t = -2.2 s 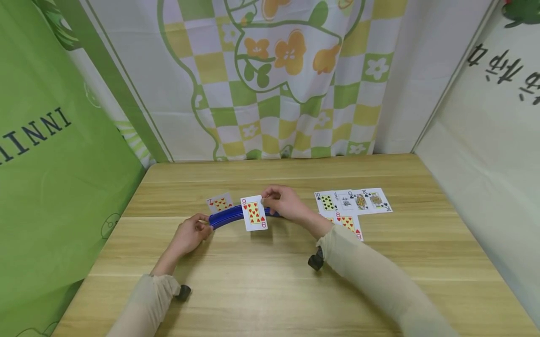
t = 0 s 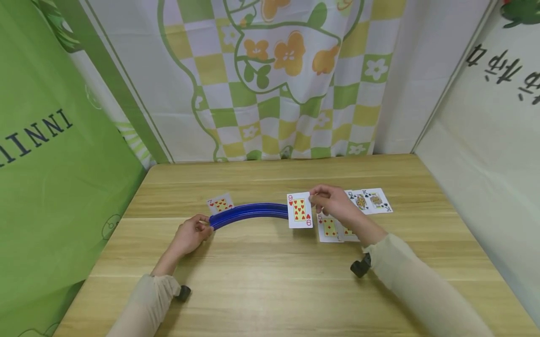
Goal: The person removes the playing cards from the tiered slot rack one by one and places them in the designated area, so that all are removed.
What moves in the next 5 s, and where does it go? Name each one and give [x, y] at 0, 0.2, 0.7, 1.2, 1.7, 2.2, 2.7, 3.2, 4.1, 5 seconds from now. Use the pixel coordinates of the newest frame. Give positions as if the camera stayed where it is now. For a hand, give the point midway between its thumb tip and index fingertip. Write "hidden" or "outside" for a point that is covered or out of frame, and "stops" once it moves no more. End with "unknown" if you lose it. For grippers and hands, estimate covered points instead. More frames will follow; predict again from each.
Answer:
nine of hearts playing card: [300, 211] [302, 210] [314, 210] [325, 209] [336, 210] [346, 212] [356, 214] [363, 219] [366, 224] [363, 225]
right hand: [312, 196] [316, 197] [328, 197] [341, 196] [352, 197] [361, 200] [370, 203] [376, 207] [381, 213] [376, 207]

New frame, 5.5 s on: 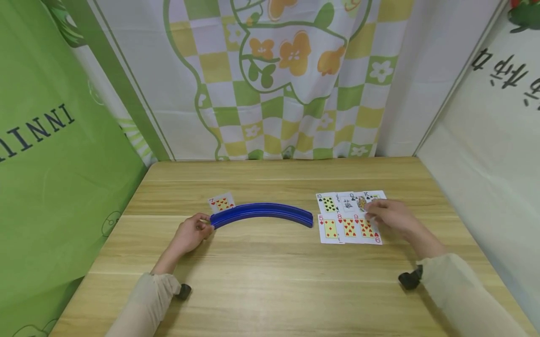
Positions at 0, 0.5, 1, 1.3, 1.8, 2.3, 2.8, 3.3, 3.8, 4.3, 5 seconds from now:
right hand: [367, 207] [358, 203] [348, 199] [341, 198] [329, 197] [315, 197] [305, 196] [294, 195] [282, 196] [273, 197] [262, 198]

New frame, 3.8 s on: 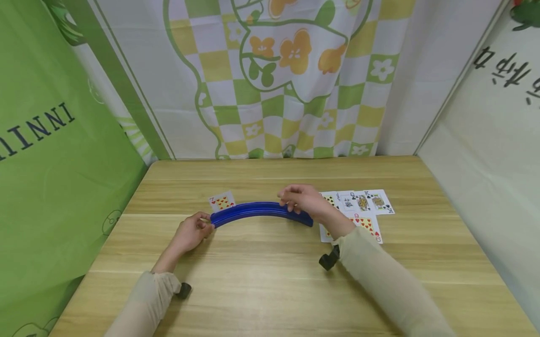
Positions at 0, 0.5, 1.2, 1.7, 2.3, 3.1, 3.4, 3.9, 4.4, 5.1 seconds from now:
right hand: [283, 195] [273, 196] [262, 197] [254, 195] [248, 195] [239, 193] [237, 193] [235, 194] [236, 193] [242, 188]

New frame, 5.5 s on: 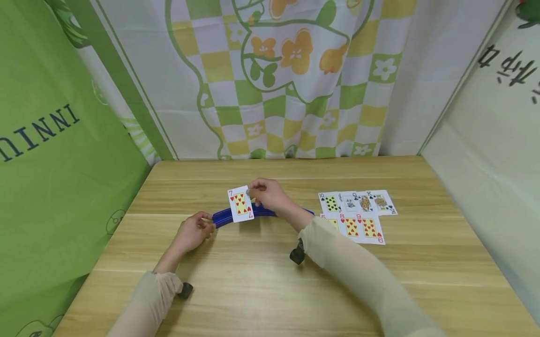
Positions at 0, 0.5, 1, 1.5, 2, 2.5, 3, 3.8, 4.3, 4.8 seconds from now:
seven of hearts playing card: [240, 204] [252, 205] [264, 205] [277, 205] [292, 204] [304, 204] [319, 203] [341, 204] [358, 209] [374, 214]
left hand: [218, 222] [218, 219] [215, 215] [215, 212] [216, 208] [219, 203] [222, 200] [228, 192] [231, 188] [230, 185]
right hand: [252, 190] [262, 191] [273, 192] [287, 190] [303, 191] [316, 190] [331, 190] [354, 193] [369, 197] [384, 201]

